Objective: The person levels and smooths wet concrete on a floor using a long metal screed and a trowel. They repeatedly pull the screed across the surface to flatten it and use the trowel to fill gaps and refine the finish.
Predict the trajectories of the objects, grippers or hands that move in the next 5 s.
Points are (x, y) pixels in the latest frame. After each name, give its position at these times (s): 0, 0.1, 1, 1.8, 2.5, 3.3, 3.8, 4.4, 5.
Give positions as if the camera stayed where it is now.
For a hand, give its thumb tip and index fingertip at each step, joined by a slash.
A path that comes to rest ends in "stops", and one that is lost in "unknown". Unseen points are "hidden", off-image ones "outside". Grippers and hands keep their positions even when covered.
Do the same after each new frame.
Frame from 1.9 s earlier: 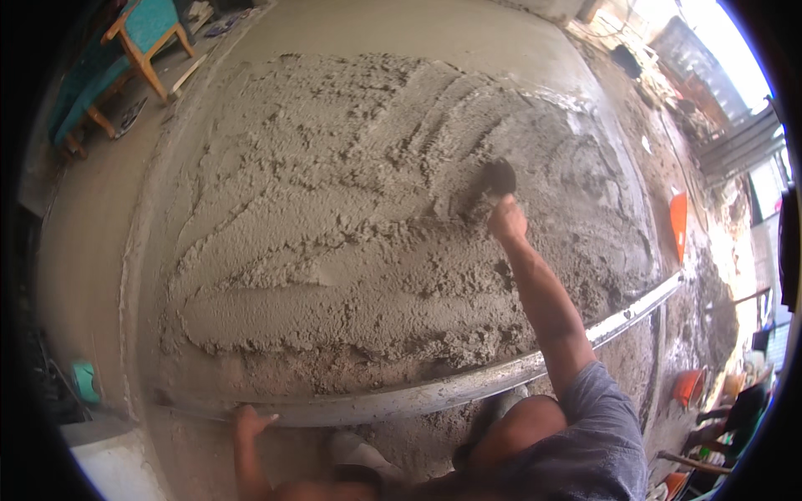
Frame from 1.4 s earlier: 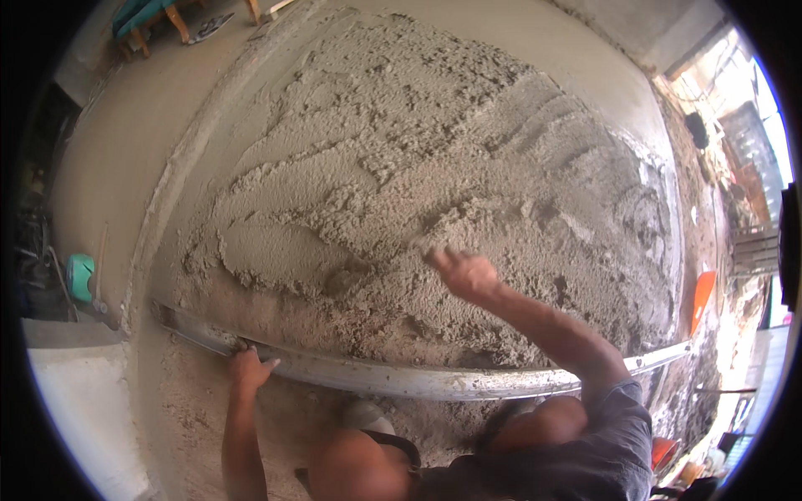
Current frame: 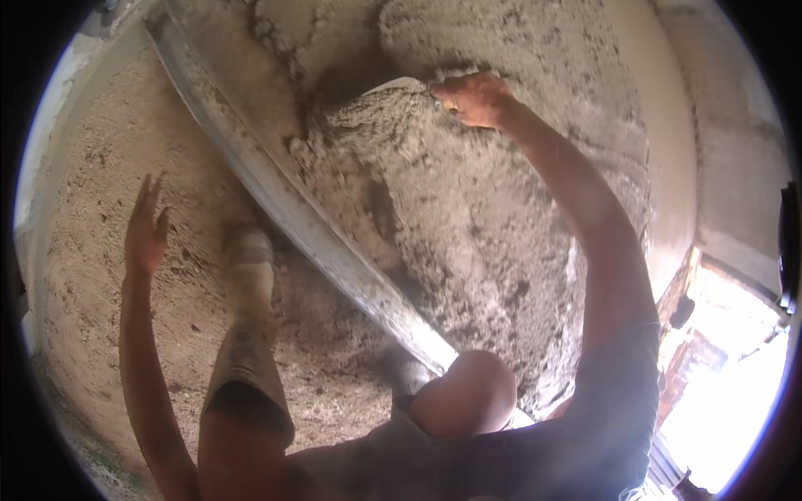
long metal screed: (336, 261) (336, 261) (336, 261) (336, 261) (336, 261) (336, 261) (336, 261) (436, 352) (461, 371)
trowel with wooden handle: (403, 93) (424, 138) (478, 124) (476, 131) (564, 396) (555, 408) (548, 412) (508, 393) (463, 442)
left hand: (161, 210)/(159, 177) (145, 233)/(137, 206) (330, 345)/(342, 307) (332, 334)/(332, 287) (282, 252)/(284, 225) (316, 186)/(307, 151) (227, 189)/(224, 155) (280, 258)/(291, 240) (291, 272)/(286, 254)
right hand: (465, 107)/(438, 91) (478, 144)/(449, 131) (490, 132)/(483, 118) (448, 149)/(430, 129) (544, 374)/(539, 374) (529, 401)/(524, 395) (527, 411)/(523, 413) (469, 401)/(473, 403) (486, 408)/(497, 401)

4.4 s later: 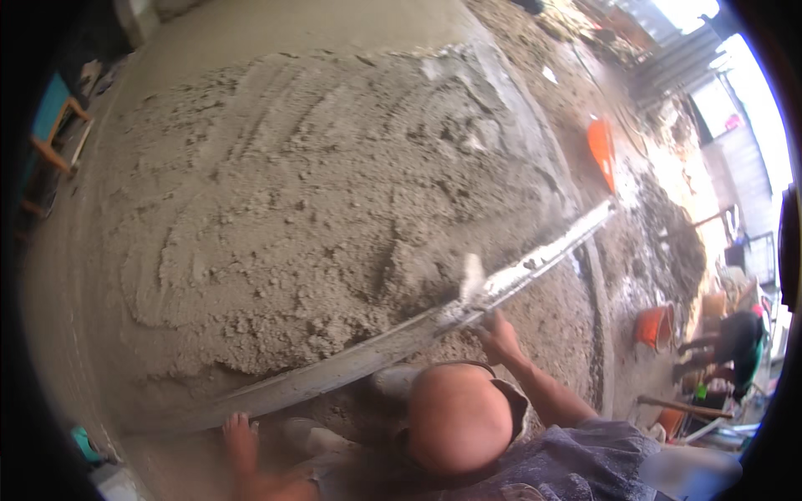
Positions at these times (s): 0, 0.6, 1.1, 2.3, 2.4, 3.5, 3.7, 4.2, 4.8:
long metal screed: (401, 343) (369, 378) (297, 361) (323, 79) (325, 76) (322, 67) (306, 84) (299, 104) (319, 85)
trowel with wooden handle: (472, 288) (521, 358) stops
left hand: (257, 428)/(247, 416) (225, 434)/(221, 429) (89, 385)/(87, 364) (245, 45)/(242, 45) (244, 47)/(239, 47) (208, 84)/(207, 84) (221, 80)/(219, 79) (226, 95)/(223, 97) (218, 88)/(216, 88)
right hand: (477, 328)/(488, 321) (489, 315)/(490, 297) (556, 293)/(561, 282) (447, 28)/(450, 27) (437, 30)/(439, 29) (377, 54)/(377, 55) (395, 58)/(394, 58) (401, 64)/(402, 65) (398, 64)/(396, 65)

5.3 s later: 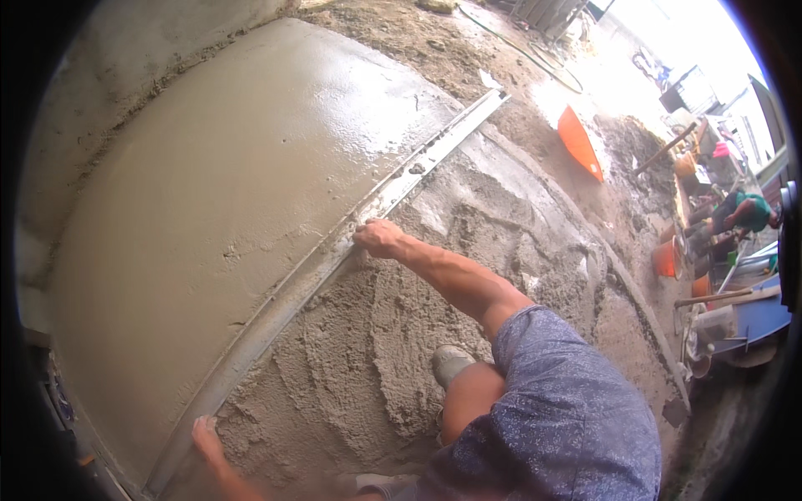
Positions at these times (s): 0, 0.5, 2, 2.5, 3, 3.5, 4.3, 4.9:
long metal screed: (291, 298) (298, 297) (288, 351) (286, 376) (313, 350) (335, 338) (350, 362) (413, 291)
left hand: (212, 416)/(207, 413) (218, 427)/(213, 423) (249, 430)/(248, 429) (242, 450)/(241, 447) (251, 454)/(246, 450) (258, 460)/(253, 456) (282, 473)/(276, 469) (273, 399)/(267, 389)
right hand: (367, 234)/(367, 236) (365, 241)/(366, 242) (397, 245)/(395, 247) (397, 263)/(395, 266) (401, 265)/(400, 266) (411, 272)/(410, 273) (428, 282)/(431, 282) (480, 300)/(475, 294)

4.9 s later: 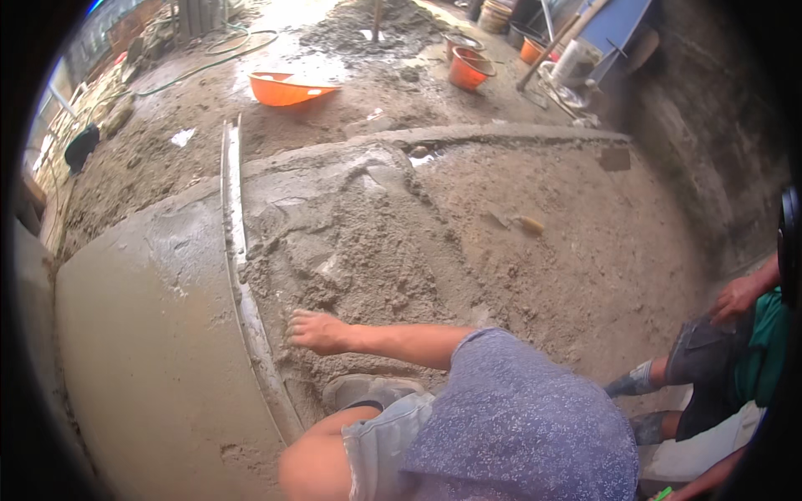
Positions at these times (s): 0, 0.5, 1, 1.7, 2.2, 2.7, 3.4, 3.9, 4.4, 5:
trowel with wooden handle: (511, 223) (508, 235) (525, 263) (251, 235) (291, 408) (254, 285) (314, 485) (266, 314) (302, 357) (303, 425)
right hand: (304, 341)/(298, 340) (516, 233)/(518, 217) (517, 248)/(520, 244) (291, 218)/(287, 216) (319, 350)/(307, 353) (286, 246)/(284, 243) (329, 448)/(312, 445) (309, 302)/(302, 293) (327, 337)/(329, 334) (314, 394)/(313, 394)

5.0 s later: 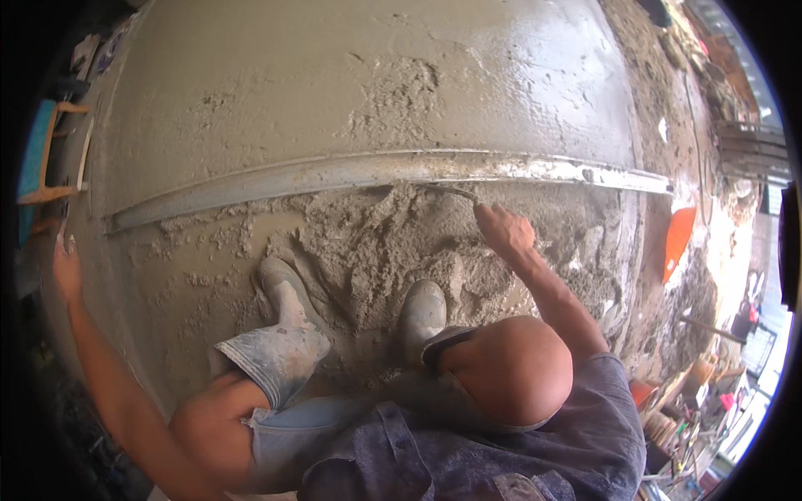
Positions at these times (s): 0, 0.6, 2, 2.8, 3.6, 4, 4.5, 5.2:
long metal screed: (395, 168) (395, 168) (395, 168) (382, 158) (388, 164) (369, 182) (365, 197) (396, 174)
trowel with wooden handle: (457, 192) (313, 236) (196, 246) (391, 270) (450, 304) (450, 304) (450, 304) (459, 311)
right hand: (488, 218)/(486, 217) (341, 229)/(336, 219) (218, 255)/(208, 245) (416, 290)/(417, 279) (507, 187)/(501, 186) (510, 199)/(507, 198) (507, 214)/(494, 212) (466, 321)/(467, 315)

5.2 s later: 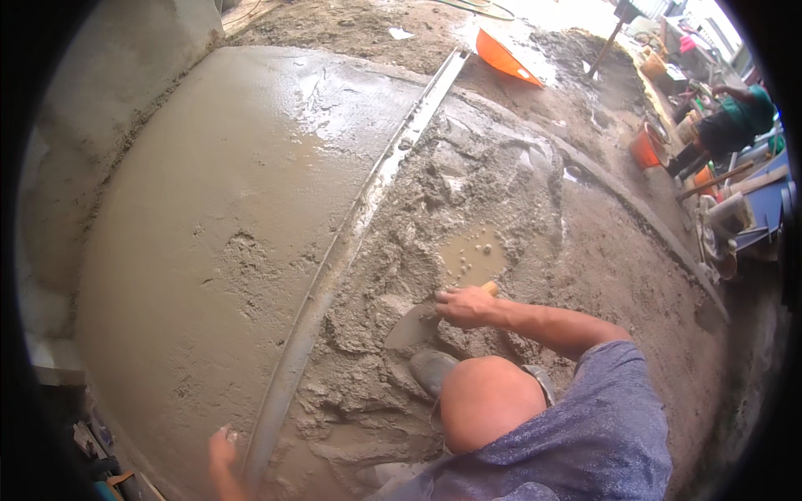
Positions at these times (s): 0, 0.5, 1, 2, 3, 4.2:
trowel with wooden handle: (421, 322) (446, 136) (392, 213) (368, 326) (365, 420) (292, 437)
left hand: (234, 436)/(228, 426) (243, 472)/(235, 465) (227, 452)/(219, 443) (224, 476)/(214, 466) outside outside
right hand: (446, 316)/(444, 311) (463, 147)/(465, 146) (419, 205)/(424, 203) (408, 315)/(414, 315) (409, 405)/(398, 398) (310, 420)/(297, 417)

